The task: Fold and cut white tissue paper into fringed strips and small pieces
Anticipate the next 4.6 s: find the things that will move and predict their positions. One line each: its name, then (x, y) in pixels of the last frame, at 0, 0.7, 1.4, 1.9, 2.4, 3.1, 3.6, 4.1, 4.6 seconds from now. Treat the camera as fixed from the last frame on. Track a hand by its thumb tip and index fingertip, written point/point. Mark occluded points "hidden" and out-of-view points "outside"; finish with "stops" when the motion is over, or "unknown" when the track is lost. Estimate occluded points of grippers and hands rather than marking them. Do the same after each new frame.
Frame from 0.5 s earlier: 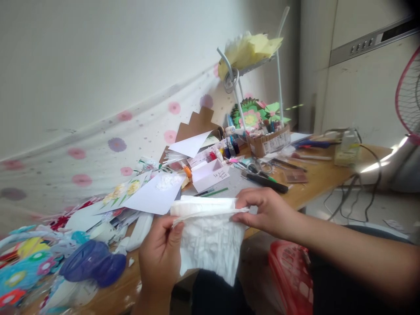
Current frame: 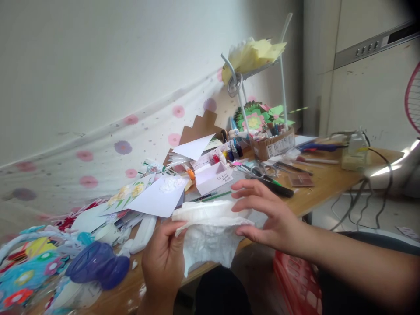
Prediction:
stack of white tissue paper: (209, 234) (207, 228) (204, 241) (205, 232) (206, 237) (215, 240) (213, 242) (214, 246) (216, 247)
left hand: (181, 229)/(184, 225) (178, 222)/(180, 220) (176, 218)/(176, 219) (183, 221)/(186, 221) (186, 227)/(192, 224) (198, 223)/(186, 210) (197, 225)/(192, 218) (199, 227)/(197, 226) (201, 228)/(199, 226)
right hand: (239, 232)/(236, 216) (240, 234)/(246, 238) (238, 231)/(238, 240) (224, 246)/(225, 222) (220, 245)/(218, 229) (220, 222)/(227, 231) (221, 224)/(227, 234) (222, 230)/(215, 216) (223, 227)/(222, 226)

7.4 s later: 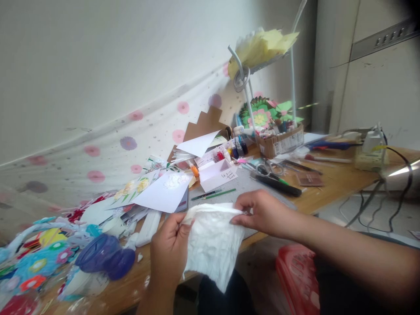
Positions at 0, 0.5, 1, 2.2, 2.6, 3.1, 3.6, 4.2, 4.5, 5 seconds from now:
stack of white tissue paper: (213, 242) (231, 240) (233, 224) (229, 223) (229, 222) (230, 227) (230, 218) (233, 219) (234, 221) (230, 234)
left hand: (191, 218)/(191, 221) (202, 214)/(202, 209) (206, 211)/(207, 213) (236, 232)/(220, 209) (218, 205)/(222, 199) (231, 206)/(239, 204) (234, 208)/(242, 203) (224, 204)/(219, 192) (225, 210)/(217, 206) (217, 214)/(209, 218)
right hand: (232, 222)/(240, 222) (234, 191)/(239, 193) (226, 194)/(225, 193) (229, 223)/(230, 200) (230, 224)/(229, 200) (235, 217)/(232, 206) (230, 285)/(220, 236) (245, 208)/(245, 200) (242, 213)/(238, 194) (224, 211)/(223, 206)

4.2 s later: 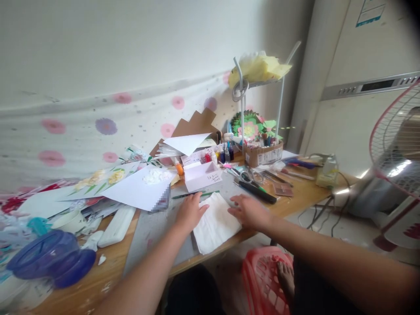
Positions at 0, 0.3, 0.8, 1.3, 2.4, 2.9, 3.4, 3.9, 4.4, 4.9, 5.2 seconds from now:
stack of white tissue paper: (215, 222) (215, 224) (213, 236) (209, 246) (209, 232) (204, 224) (203, 224) (206, 247) (210, 245) (210, 229) (211, 230)
left hand: (207, 206)/(204, 194) (208, 213)/(200, 208) (202, 216)/(193, 219) (189, 230)/(180, 239) (196, 230)/(195, 221) (184, 224)/(187, 216) (182, 223)/(186, 217) (181, 240)/(184, 228) (185, 235)/(181, 244) (190, 225)/(195, 224) (193, 224)/(199, 225)
right hand: (229, 212)/(229, 204) (224, 217)/(222, 198) (211, 213)/(210, 208) (214, 204)/(223, 216) (217, 190)/(219, 202) (209, 205)/(210, 212) unknown

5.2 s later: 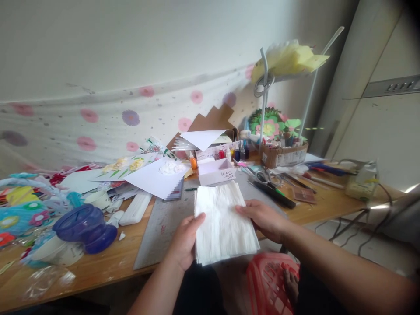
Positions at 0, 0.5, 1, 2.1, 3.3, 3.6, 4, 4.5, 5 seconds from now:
stack of white tissue paper: (224, 223) (219, 218) (215, 201) (214, 199) (217, 199) (217, 201) (214, 202) (211, 200) (209, 207)
left hand: (206, 214)/(211, 216) (210, 214)/(211, 209) (207, 206)/(206, 198) (205, 194)/(208, 187) (210, 205)/(212, 202) (206, 203)/(210, 200) (205, 205)/(211, 203) (205, 201)/(204, 195) (200, 201)/(205, 196)
right hand: (233, 207)/(233, 218) (227, 204)/(233, 213) (219, 201)/(217, 200) (225, 186)/(220, 182) (222, 194)/(221, 195) (223, 198)/(223, 201) (228, 202)/(230, 207) (239, 191)/(230, 199) (226, 215)/(219, 197)

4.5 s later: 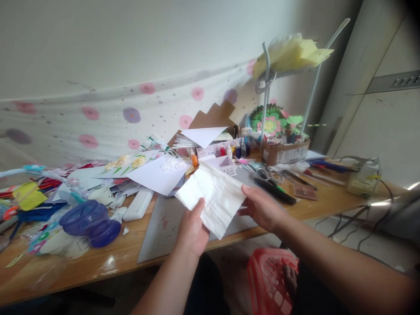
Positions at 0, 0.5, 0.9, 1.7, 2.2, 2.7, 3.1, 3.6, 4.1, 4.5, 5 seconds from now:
stack of white tissue paper: (212, 196) (210, 203) (212, 203) (219, 201) (218, 204) (222, 200) (219, 200) (215, 201) (210, 201) (204, 199) (226, 215)
left hand: (206, 198)/(205, 191) (202, 197)/(206, 192) (205, 199)/(200, 191) (209, 192)/(215, 188) (217, 195)/(216, 189) (213, 195)/(217, 190) (209, 191)/(210, 185) (207, 197)/(209, 186) (208, 196)/(212, 189) (208, 200)/(208, 197) (223, 224)/(230, 219)
right hand: (240, 188)/(231, 196) (227, 211)/(220, 193) (228, 206)/(220, 190) (244, 209)/(222, 191) (246, 210)/(223, 192) (251, 209)/(227, 194) (249, 208)/(224, 194) (240, 211)/(220, 198) (232, 223)/(212, 210) (218, 240)/(204, 221) (236, 230)/(229, 188)

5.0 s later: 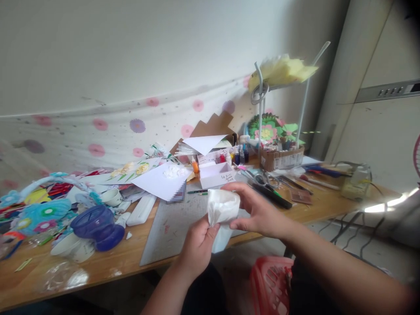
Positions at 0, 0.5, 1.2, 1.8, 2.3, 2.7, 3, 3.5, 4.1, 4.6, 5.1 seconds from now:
stack of white tissue paper: (222, 215) (227, 220) (223, 220) (223, 225) (222, 220) (219, 220) (218, 220) (213, 219) (220, 223) (220, 236) (222, 237)
left hand: (220, 224)/(227, 220) (218, 226)/(218, 234) (218, 224)/(205, 237) (217, 229)/(206, 241) (206, 226)/(208, 232) (210, 224)/(211, 225) (213, 224)/(212, 228) (203, 225)/(204, 232) (203, 227)/(208, 228) (211, 228)/(199, 245) (211, 230)/(210, 244)
right hand: (230, 228)/(224, 190) (235, 215)/(241, 217) (233, 220)/(233, 211) (237, 217)/(237, 218) (237, 237)/(239, 213) (235, 231)/(228, 227) (232, 232)/(226, 224) (234, 242)/(220, 241) (240, 239)/(228, 222) (236, 225)/(242, 226) (234, 231)/(240, 231)

